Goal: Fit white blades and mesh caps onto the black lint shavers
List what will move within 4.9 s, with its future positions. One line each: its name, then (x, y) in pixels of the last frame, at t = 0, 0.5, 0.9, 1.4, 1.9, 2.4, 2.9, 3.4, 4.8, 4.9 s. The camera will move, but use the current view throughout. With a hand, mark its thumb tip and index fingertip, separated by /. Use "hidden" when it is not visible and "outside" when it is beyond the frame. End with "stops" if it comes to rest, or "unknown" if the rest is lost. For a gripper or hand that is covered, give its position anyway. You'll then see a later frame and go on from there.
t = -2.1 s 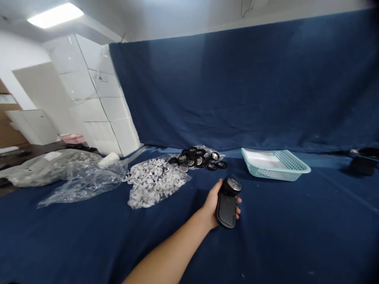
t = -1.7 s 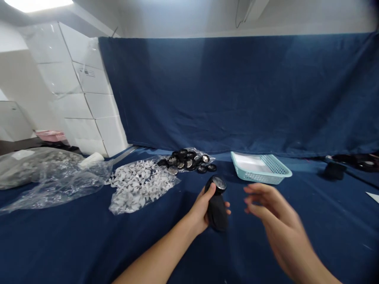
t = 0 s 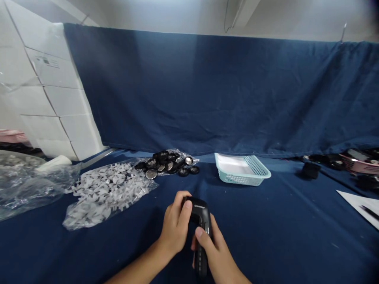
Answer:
black lint shaver: (203, 225) (200, 228) (200, 219) (202, 228) (202, 234) (207, 227) (206, 241) (208, 238) (210, 219) (210, 220)
left hand: (188, 201)/(193, 202) (183, 209)/(189, 206) (187, 197)/(190, 200) (194, 207)/(197, 206) (194, 210)/(198, 209) (202, 208)/(198, 192) (202, 233)/(205, 208) (200, 236)/(203, 206) (201, 219)/(200, 193) (201, 220)/(200, 194)
right hand: (197, 226)/(196, 213) (195, 237)/(195, 220) unknown

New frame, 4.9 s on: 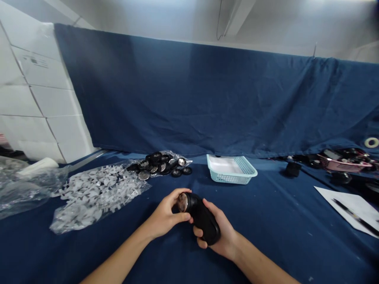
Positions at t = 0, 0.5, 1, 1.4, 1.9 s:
black lint shaver: (201, 217) (231, 167) stops
black lint shaver: hidden (203, 221) (197, 200) (189, 197) (195, 200)
left hand: (192, 216)/(192, 192) (193, 218)/(194, 192) (191, 199)/(195, 195) (191, 204)/(193, 199) (196, 224)/(192, 196)
right hand: (204, 200)/(190, 213) (204, 202)/(190, 211) (207, 197)/(205, 188) (198, 204)/(201, 191) (204, 198)/(200, 192)

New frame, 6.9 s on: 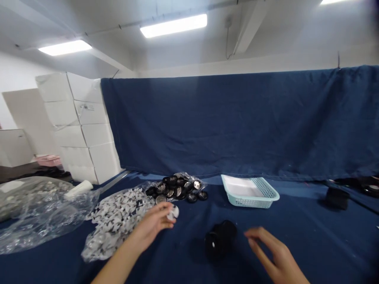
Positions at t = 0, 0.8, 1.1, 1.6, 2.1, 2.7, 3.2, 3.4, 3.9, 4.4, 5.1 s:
white blade rotor: (173, 212) (187, 235) (187, 235) (186, 237) (190, 240) (183, 227) (182, 226) (182, 226) (182, 227) (181, 225) (178, 221)
left hand: (172, 207)/(172, 206) (187, 235)/(187, 234) (186, 233)/(185, 232) (185, 236)/(187, 229) (190, 237)/(191, 238) (183, 230)/(184, 225) (184, 228)/(182, 218) (183, 228)/(181, 216) (183, 228)/(181, 214) (180, 225)/(179, 214) (177, 224)/(177, 212)

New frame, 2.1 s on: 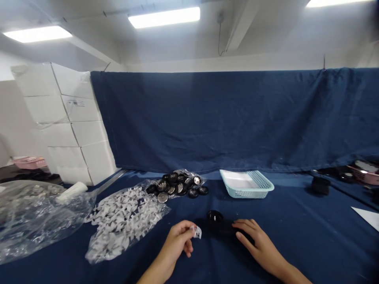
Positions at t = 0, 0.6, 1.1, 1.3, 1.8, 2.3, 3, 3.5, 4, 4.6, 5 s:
white blade rotor: (197, 232) (189, 220) (188, 220) (188, 220) (188, 220) (187, 218) (184, 215) (183, 213) (182, 213) (190, 227) (191, 229)
left hand: (197, 229)/(197, 230) (190, 223)/(190, 219) (191, 221)/(187, 212) (190, 221)/(186, 211) (191, 221)/(185, 209) (187, 219)/(184, 209) (184, 217)/(182, 207) (182, 217)/(180, 204) (181, 216)/(181, 203) (192, 235)/(192, 216) (193, 236)/(195, 217)

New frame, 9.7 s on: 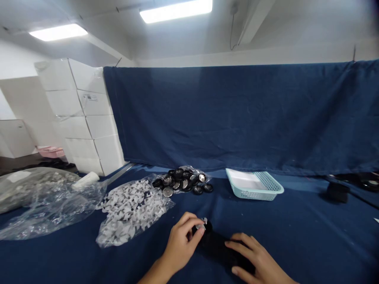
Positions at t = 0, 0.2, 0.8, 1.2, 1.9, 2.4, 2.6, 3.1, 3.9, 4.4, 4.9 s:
white blade rotor: (203, 224) (204, 225) (204, 226) (204, 225) (203, 228) (203, 228) (202, 228) (201, 231) (202, 229) (200, 241) (199, 237)
left hand: (203, 230)/(206, 227) (203, 230)/(206, 228) (202, 228)/(208, 231) (202, 230)/(208, 230) (198, 229)/(206, 230) (198, 229)/(207, 233) (197, 228)/(207, 234) (201, 232)/(206, 232) (196, 225)/(198, 217) (204, 232)/(202, 224) (196, 244)/(202, 225)

